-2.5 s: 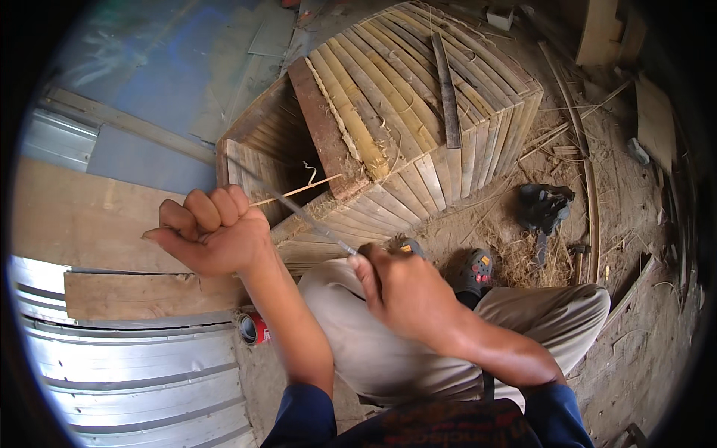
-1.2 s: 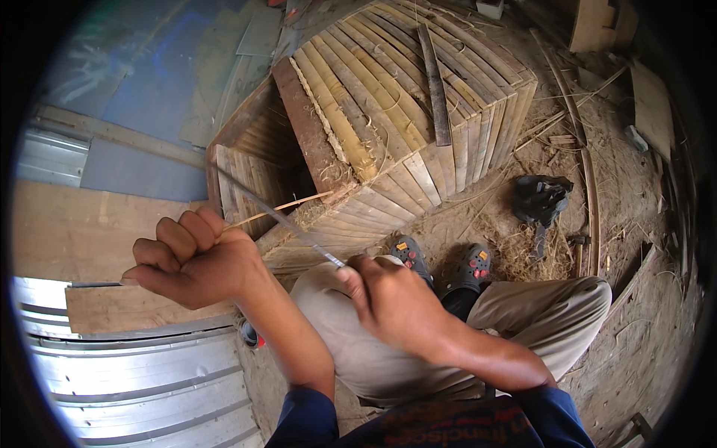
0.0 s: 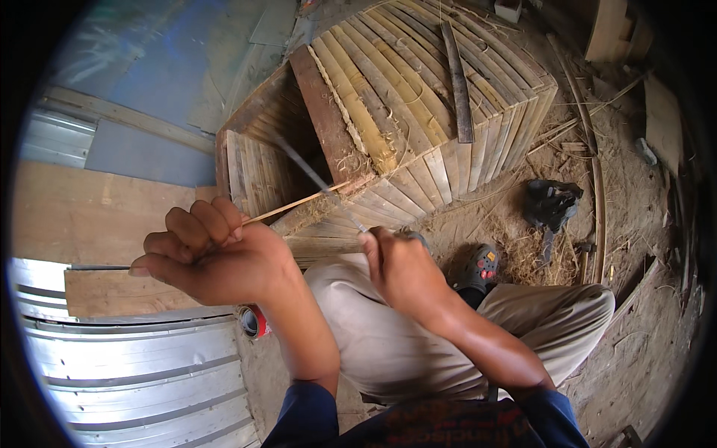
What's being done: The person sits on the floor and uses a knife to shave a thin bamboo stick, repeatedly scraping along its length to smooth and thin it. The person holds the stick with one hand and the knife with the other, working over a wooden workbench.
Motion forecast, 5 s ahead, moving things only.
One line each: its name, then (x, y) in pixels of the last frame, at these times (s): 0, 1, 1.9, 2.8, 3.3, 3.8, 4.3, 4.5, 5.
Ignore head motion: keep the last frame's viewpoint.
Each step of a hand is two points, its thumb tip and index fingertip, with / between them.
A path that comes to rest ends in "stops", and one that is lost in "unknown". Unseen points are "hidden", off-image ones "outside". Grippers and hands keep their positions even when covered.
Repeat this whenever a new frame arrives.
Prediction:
long knife with wooden handle: (336, 199) (305, 231) (330, 221) (303, 217) (294, 220) (325, 208) (341, 208) (326, 217) (350, 211)
thin bamboo stick: (260, 217) (250, 212) (261, 201) (282, 186) (268, 185) (252, 195) (250, 198) (256, 199) (257, 195)
left hand: (135, 271)/(187, 262) (138, 261)/(188, 257) (149, 237)/(202, 229) (154, 210)/(191, 200) (125, 216)/(173, 201) (131, 226)/(170, 213) (134, 233)/(173, 218) (133, 228)/(173, 214) (133, 215)/(174, 209)
right hand: (363, 239)/(378, 251) (336, 267)/(353, 277) (357, 261)/(370, 267) (348, 266)/(362, 272) (343, 262)/(358, 268) (350, 247)/(366, 257) (365, 251)/(379, 255) (367, 253)/(381, 256) (381, 249)/(393, 258)

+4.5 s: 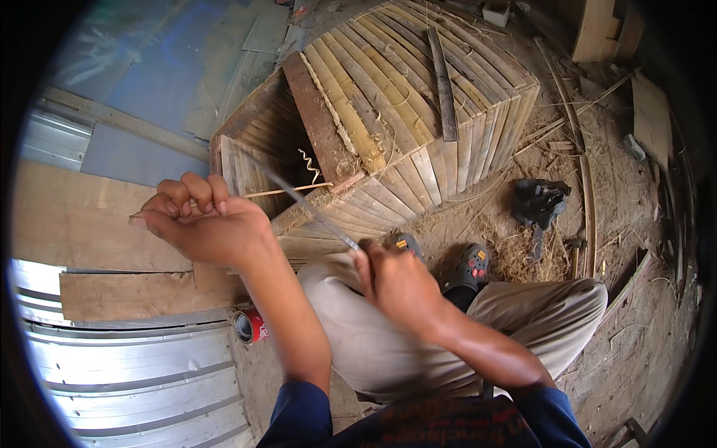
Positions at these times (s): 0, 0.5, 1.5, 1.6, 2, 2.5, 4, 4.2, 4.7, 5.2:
long knife with wooden handle: (318, 215) (341, 210) (331, 225) (351, 211) (345, 212) (310, 228) (333, 224) (326, 226) (364, 205) (312, 221)
thin bamboo stick: (252, 195) (253, 191) (252, 199) (252, 197) (234, 193) (243, 198) (250, 193) stops
left hand: (134, 221)/(173, 208) (134, 208)/(174, 203) (140, 226)/(174, 225) (138, 226)/(172, 226) (137, 208)/(156, 196) (136, 212)/(157, 191) (146, 214)/(179, 215) (149, 215)/(180, 217) stops
right hand: (358, 249)/(372, 253) (372, 246)/(384, 255) (370, 254)/(382, 264) (374, 254)/(386, 262) (375, 258)/(387, 268) (356, 264)/(373, 272) (364, 254)/(379, 264) (372, 250)/(387, 262) (391, 243)/(403, 256) (348, 249)/(361, 257)

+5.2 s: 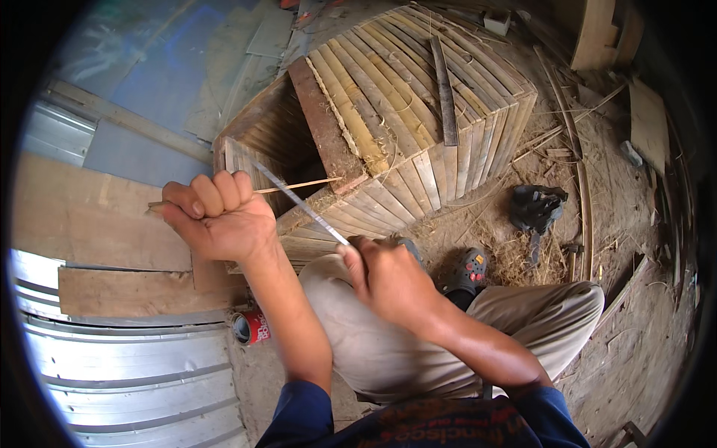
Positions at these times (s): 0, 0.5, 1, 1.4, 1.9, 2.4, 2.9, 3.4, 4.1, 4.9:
long knife with wooden handle: (317, 220) (349, 216) (359, 208) (352, 208) (370, 218) (337, 235) (361, 212) (342, 234) (360, 218) (327, 220)
thin bamboo stick: (261, 192) (262, 191) (252, 193) (261, 198) (267, 195) (272, 192) (283, 189) (276, 196) (276, 196) (255, 192)
left hand: (155, 209)/(193, 213) (158, 206)/(194, 211) (154, 206)/(192, 210) (155, 213)/(194, 215) (157, 209)/(200, 211) (158, 212)/(199, 221) (165, 215)/(210, 219) (157, 223)/(200, 228) (157, 216)/(204, 226) (154, 203)/(196, 200)
right hand: (351, 247)/(364, 256) (378, 244)/(391, 256) (386, 247)/(399, 258) (374, 256)/(389, 265) (390, 256)/(403, 265) (373, 273)/(385, 278) (388, 258)/(401, 267) (378, 266)/(390, 273) (397, 249)/(408, 259) (357, 270)/(372, 271)

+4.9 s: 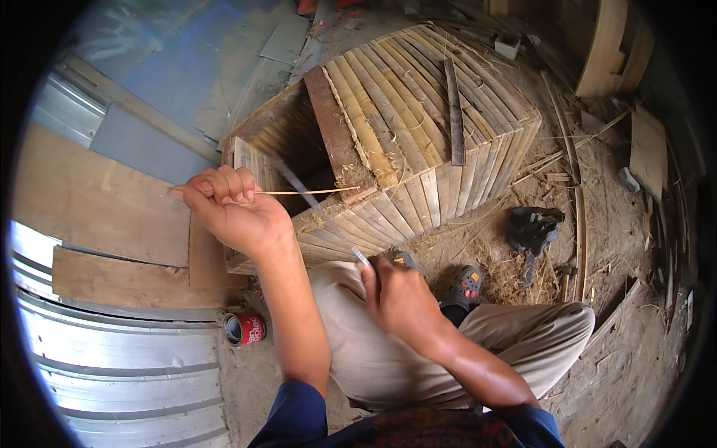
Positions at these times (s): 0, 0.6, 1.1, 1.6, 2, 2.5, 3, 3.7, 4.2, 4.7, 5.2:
long knife with wooden handle: (335, 227) (366, 216) (400, 210) (508, 237) (545, 247) (560, 244) (561, 249) (521, 250) (374, 212) (375, 202) (374, 197)
thin bamboo stick: (271, 193) (268, 197) (277, 200) (374, 252) (419, 251) (473, 262) (480, 279) (430, 275) (356, 180) (359, 183) (351, 260)
left hand: (169, 192)/(212, 195) (170, 200)/(213, 202) (171, 211)/(207, 215) (226, 213)/(251, 235) (266, 229)/(262, 202) (406, 257)/(416, 245) (409, 301)/(416, 297) (420, 298)/(425, 294) (352, 219)/(360, 223) (356, 218)/(364, 223) (346, 307)/(353, 308)
right hand: (361, 277)/(375, 280) (381, 260)/(397, 272) (419, 253)/(419, 261) (467, 261)/(462, 262) (506, 264)/(509, 255) (525, 264)/(526, 254) (537, 252)/(536, 246) (505, 268)/(514, 242) (397, 232)/(424, 235) (389, 215)/(424, 215) (388, 210)/(425, 212)

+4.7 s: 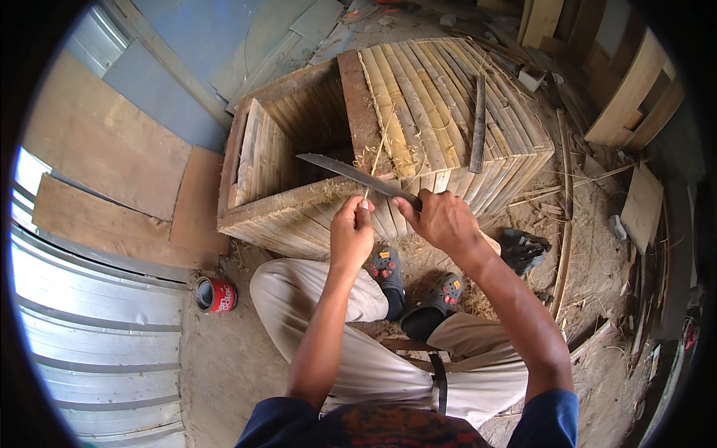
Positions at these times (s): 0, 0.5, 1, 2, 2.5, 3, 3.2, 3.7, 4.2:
long knife with wooden handle: (387, 189) (386, 184) (343, 219) (340, 199) (340, 199) (337, 198) (335, 196) (338, 203) (332, 197)
thin bamboo stick: (374, 168) (350, 241) (326, 199) (302, 260) (333, 201) (299, 264) (302, 259) (320, 211) (271, 287)
left hand: (364, 201)/(369, 207) (336, 287)/(342, 290) (322, 236)/(332, 241) (300, 308)/(307, 312) (329, 222)/(338, 228) (294, 317)/(305, 321) (298, 303)/(302, 304) (312, 247)/(316, 239) (270, 336)/(276, 334)
right hand: (398, 204)/(430, 212) (399, 200)/(431, 210) (353, 230)/(386, 235) (351, 212)/(387, 225) (351, 212)/(385, 220) (347, 212)/(381, 218) (345, 209)/(381, 219) (346, 215)/(380, 223) (340, 211)/(376, 224)

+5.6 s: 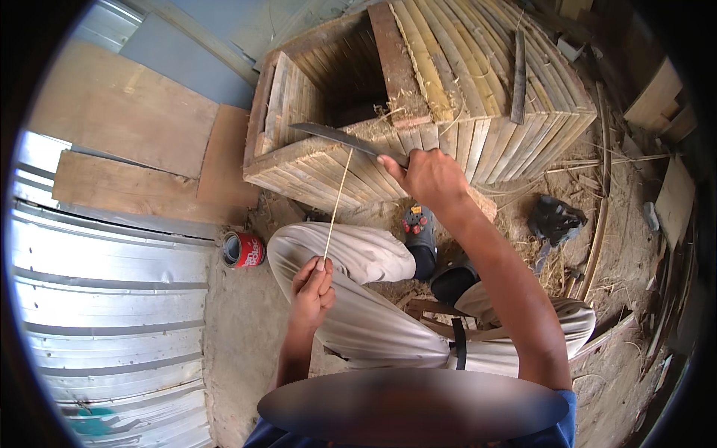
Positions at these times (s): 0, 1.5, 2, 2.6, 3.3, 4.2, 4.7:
long knife with wooden handle: (372, 149) (370, 156) (376, 148) (473, 152) (552, 209) (552, 244) (549, 243)
thin bamboo stick: (333, 222) (345, 165) (343, 193) (401, 196) (483, 247) (506, 275) (504, 275)
left hand: (319, 267)/(327, 272) (340, 207)/(347, 211) (331, 246)/(335, 242) (384, 263)/(394, 268) (439, 295)/(442, 300) (481, 307)/(476, 312) (482, 306)/(476, 311)
right hand: (383, 162)/(420, 175) (379, 166)/(416, 177) (384, 159)/(420, 168) (444, 178)/(444, 178) (521, 213)/(524, 211) (537, 242)/(537, 238) (533, 241)/(533, 238)

